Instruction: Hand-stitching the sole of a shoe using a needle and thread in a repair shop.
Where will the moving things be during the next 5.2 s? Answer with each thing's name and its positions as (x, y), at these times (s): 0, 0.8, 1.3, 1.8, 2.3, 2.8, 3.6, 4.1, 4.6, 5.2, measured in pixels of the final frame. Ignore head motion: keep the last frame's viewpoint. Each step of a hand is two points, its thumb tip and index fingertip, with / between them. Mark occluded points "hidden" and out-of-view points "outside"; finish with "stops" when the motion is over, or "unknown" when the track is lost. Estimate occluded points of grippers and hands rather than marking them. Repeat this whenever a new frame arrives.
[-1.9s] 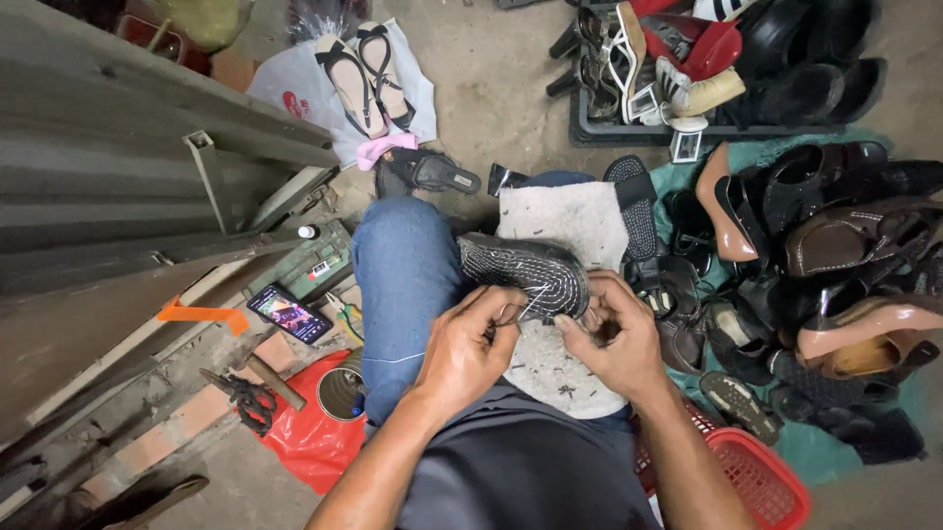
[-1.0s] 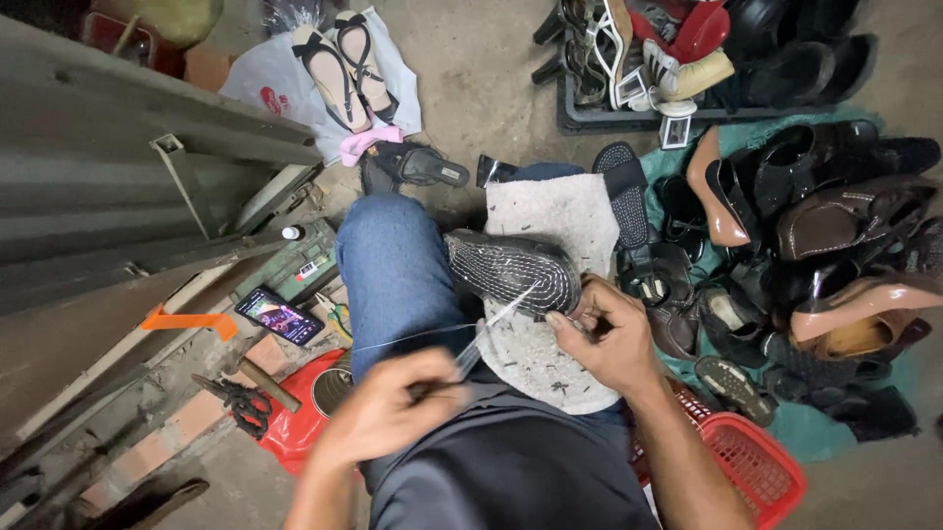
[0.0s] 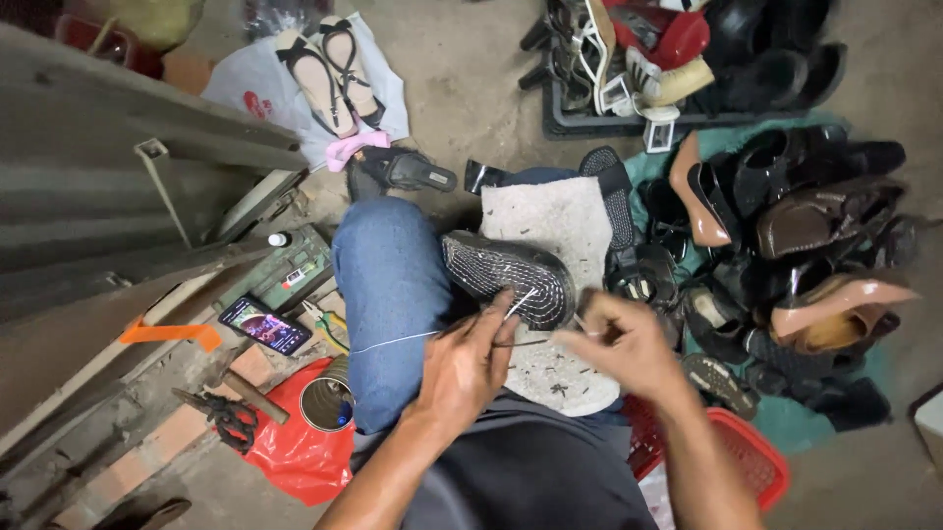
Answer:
black sandal with white-stitched sole: (511, 275) (508, 281) (528, 305) (576, 388) outside outside (498, 344) (531, 304) stops
stitching awl needle: (510, 342) (518, 359) (542, 391) (572, 471) outside outside (455, 363) (456, 297) (477, 286) (484, 287)
white thread: (401, 340) (404, 341) (395, 374) (387, 506) outside outside (432, 436) (463, 384) stops
left hand: (512, 323)/(517, 293) (493, 350)/(517, 298) (526, 379)/(558, 335) (590, 450)/(609, 410) outside outside (446, 364)/(472, 315) (454, 297)/(469, 273) (467, 303)/(491, 287) (470, 304)/(498, 285)
right hand: (559, 339)/(591, 338) (581, 312)/(578, 332) (576, 384)/(596, 302) (611, 415)/(622, 396) outside outside (509, 314)/(497, 302) (541, 273)/(529, 268) (527, 282)/(523, 274) (527, 287)/(529, 284)

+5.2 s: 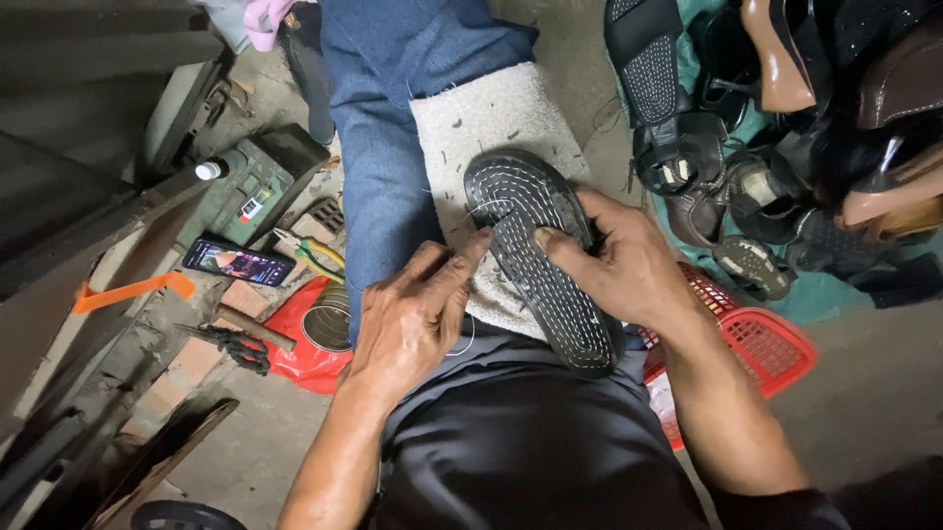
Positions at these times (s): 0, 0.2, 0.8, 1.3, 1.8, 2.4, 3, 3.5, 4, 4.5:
black sandal with white-stitched sole: (545, 259) (546, 259) (521, 273) (453, 303) (457, 303) (469, 311) (479, 313) (473, 305) (478, 326) (497, 313)
stitching awl needle: (477, 246) (477, 246) (474, 248) hidden hidden hidden hidden (374, 283) (393, 292) (455, 297)
white thread: (467, 343) (467, 343) (467, 343) (493, 259) (470, 230) (481, 233) (438, 377) (422, 243) (419, 258) (454, 376)
left hand: (461, 271)/(497, 241) (459, 271)/(495, 241) (457, 276)/(499, 237) (415, 260)/(426, 246) (416, 268)/(440, 241) (440, 256)/(432, 281) (457, 263)/(434, 272) (403, 291)/(363, 308) (409, 290)/(410, 278) (468, 302)/(466, 297)
right hand: (538, 233)/(541, 225) (539, 231)/(544, 226) (507, 270)/(543, 275) (467, 297)/(479, 261) (462, 249)/(456, 215) (489, 255)/(474, 228) (509, 262)/(443, 223) (501, 265)/(451, 219) (485, 408)/(531, 270) (531, 369)/(536, 284)

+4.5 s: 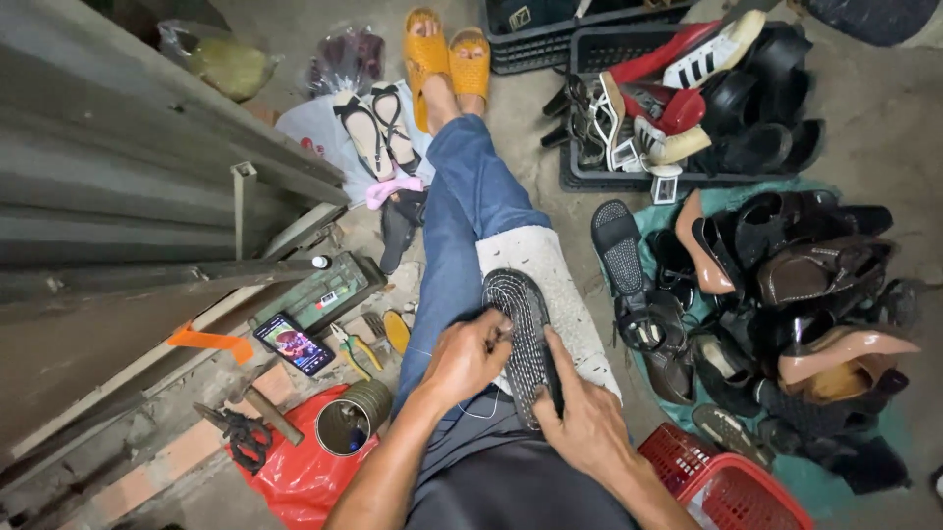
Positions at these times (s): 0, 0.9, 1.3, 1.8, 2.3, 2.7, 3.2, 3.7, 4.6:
black sandal with white-stitched sole: (523, 346) (527, 342) (522, 342) (506, 346) (515, 353) (514, 352) (514, 353) (521, 360) (567, 319)
stitching awl needle: (494, 337) (460, 343) (265, 375) (477, 321) (478, 331) hidden hidden hidden (512, 339)
white thread: (479, 412) (492, 329) (391, 335) (485, 319) (490, 320) (509, 321) (538, 323) (553, 374) (429, 323)
left hand: (502, 341)/(501, 339) (483, 351)/(478, 356) (278, 369)/(280, 395) (478, 322)/(476, 303) (488, 329)/(495, 313) (485, 336)/(499, 315) (484, 337)/(498, 316) (485, 346)/(504, 315) (514, 327)/(522, 306)
right hand: (544, 394)/(551, 327) (551, 390)/(556, 320) (543, 393)/(550, 322) (500, 397)/(523, 331) (627, 371)/(607, 362) (545, 328)/(540, 301) (593, 309)/(590, 332) (565, 368)/(572, 387) (567, 363)/(577, 353)

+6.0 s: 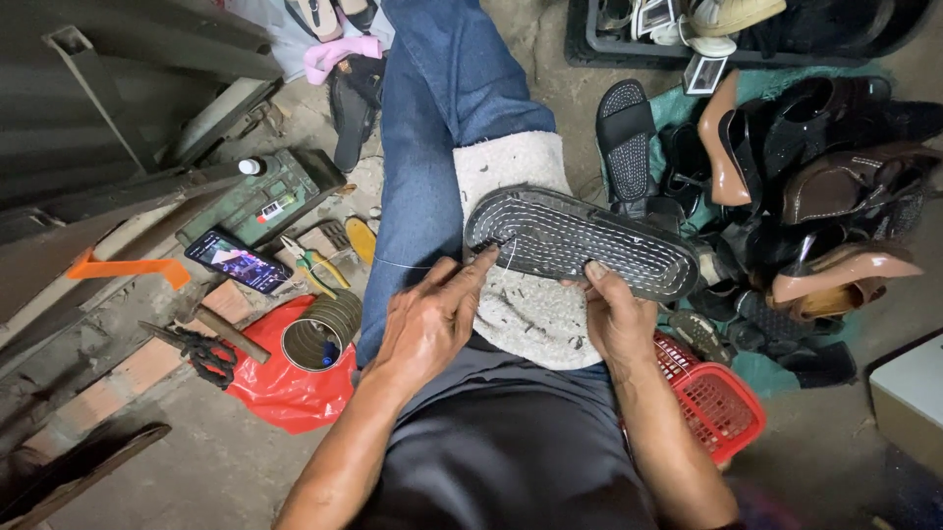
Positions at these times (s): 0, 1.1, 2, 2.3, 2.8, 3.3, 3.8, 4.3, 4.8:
black sandal with white-stitched sole: (582, 244) (526, 292) (494, 321) (493, 324) (491, 321) (487, 315) (494, 315) stops
stitching awl needle: (479, 262) (479, 249) hidden hidden hidden (378, 302) (413, 290) (450, 319) (468, 276)
white thread: (404, 265) hidden (503, 309) (501, 268) (375, 266) (426, 274) (450, 266) (472, 278) (478, 271)
left hand: (475, 284)/(498, 258) (470, 259)/(503, 255) (462, 277)/(459, 287) (461, 283)/(460, 292) (465, 279)/(462, 290) (413, 311)/(366, 328) (436, 291)/(436, 297) (467, 322)/(461, 325) (475, 285)/(477, 280)
right hand: (595, 263)/(597, 272) (511, 318)/(538, 261) (527, 325)/(511, 320) (512, 278)/(499, 266) (521, 291)/(470, 246) (515, 285)/(472, 251) (542, 319)/(513, 272) (473, 350)/(500, 255) (492, 344)/(517, 254)

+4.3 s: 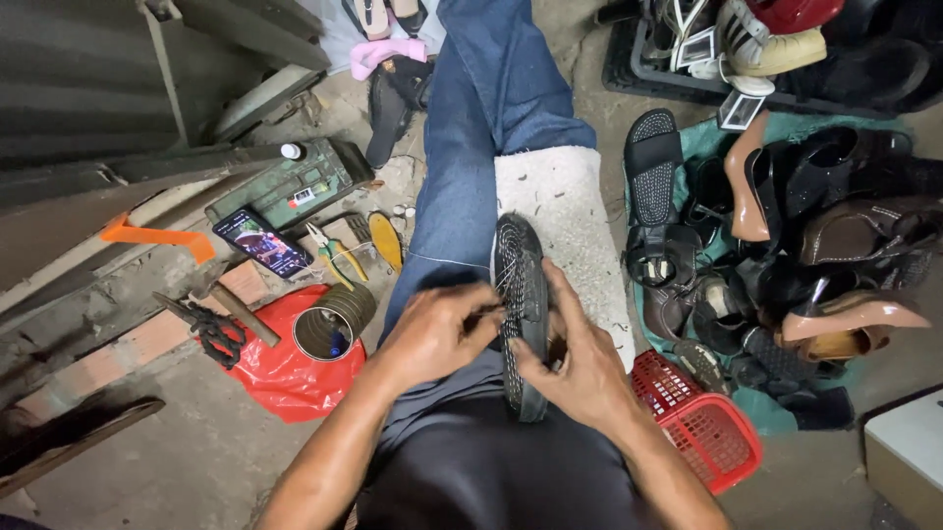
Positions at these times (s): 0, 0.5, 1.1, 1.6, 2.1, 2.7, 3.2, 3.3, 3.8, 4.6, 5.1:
black sandal with white-stitched sole: (523, 315) (528, 314) (524, 316) (524, 316) (525, 314) (526, 312) (530, 317) (530, 319) (540, 322) (631, 456) (681, 372)
stitching awl needle: (480, 315) (497, 277) (255, 329) (473, 287) (494, 287) hidden hidden hidden (493, 311) (504, 458) (357, 392)
white thread: (507, 277) (507, 272) (407, 291) (491, 266) (556, 276) (559, 292) (578, 342) (573, 348) (415, 287) (450, 332) (482, 371)
left hand: (497, 319)/(490, 321) (504, 286)/(505, 281) (280, 311)/(279, 340) (472, 296)/(478, 247) (491, 304)/(512, 279) (487, 301)/(511, 274) (491, 303)/(519, 276) (494, 303)/(518, 276) (501, 309)/(518, 280) (505, 458)/(541, 433) (402, 375)/(420, 353)
right hand: (504, 347)/(538, 257) (522, 342)/(555, 258) (626, 307)/(613, 275) (551, 288)/(542, 268) (604, 276)/(581, 292) (567, 311)/(567, 312) (615, 344)/(615, 360) (598, 359)/(599, 375) (557, 407)/(566, 369) outside (774, 478)/(753, 475)

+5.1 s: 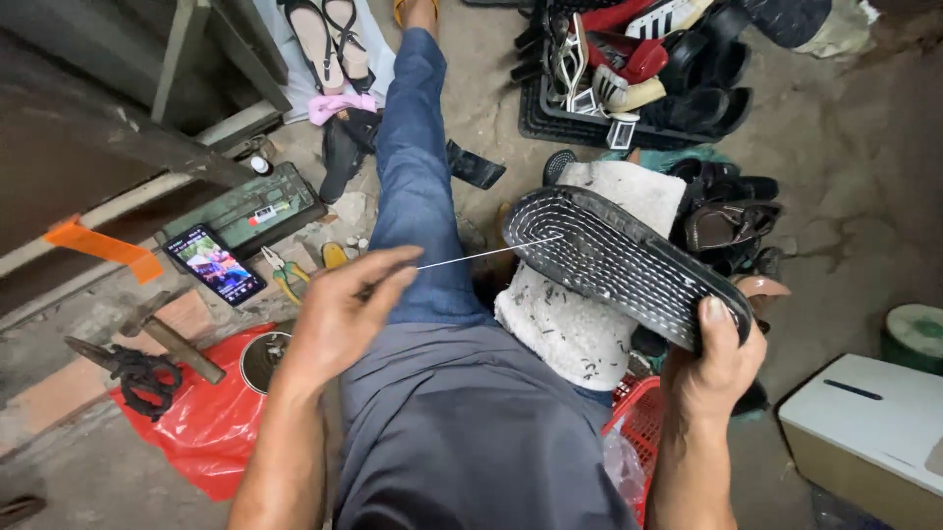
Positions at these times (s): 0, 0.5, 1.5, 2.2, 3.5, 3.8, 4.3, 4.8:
black sandal with white-stitched sole: (626, 265) (619, 241) (603, 228) (589, 231) (544, 247) (525, 248) (510, 250) (516, 261)
stitching awl needle: (368, 290) (262, 326) (149, 347) (482, 217) (507, 206) (476, 213) hidden hidden
white thread: (479, 255) (465, 263) (393, 265) (494, 175) hidden (620, 152) (620, 152) (587, 172)
left hand: (409, 272)/(425, 247) (286, 302)/(289, 279) (134, 316)/(131, 292) (468, 254)/(475, 221) (480, 220)/(503, 206) (470, 223)/(490, 212) (495, 208)/(495, 209) (508, 214)/(495, 232)
right hand: (707, 303)/(694, 314) (686, 257)/(664, 283) (671, 244)/(654, 277) (663, 232)/(652, 257) (552, 281)/(579, 235) (540, 267)/(568, 213) (542, 315)/(522, 276) (552, 214)/(550, 201)

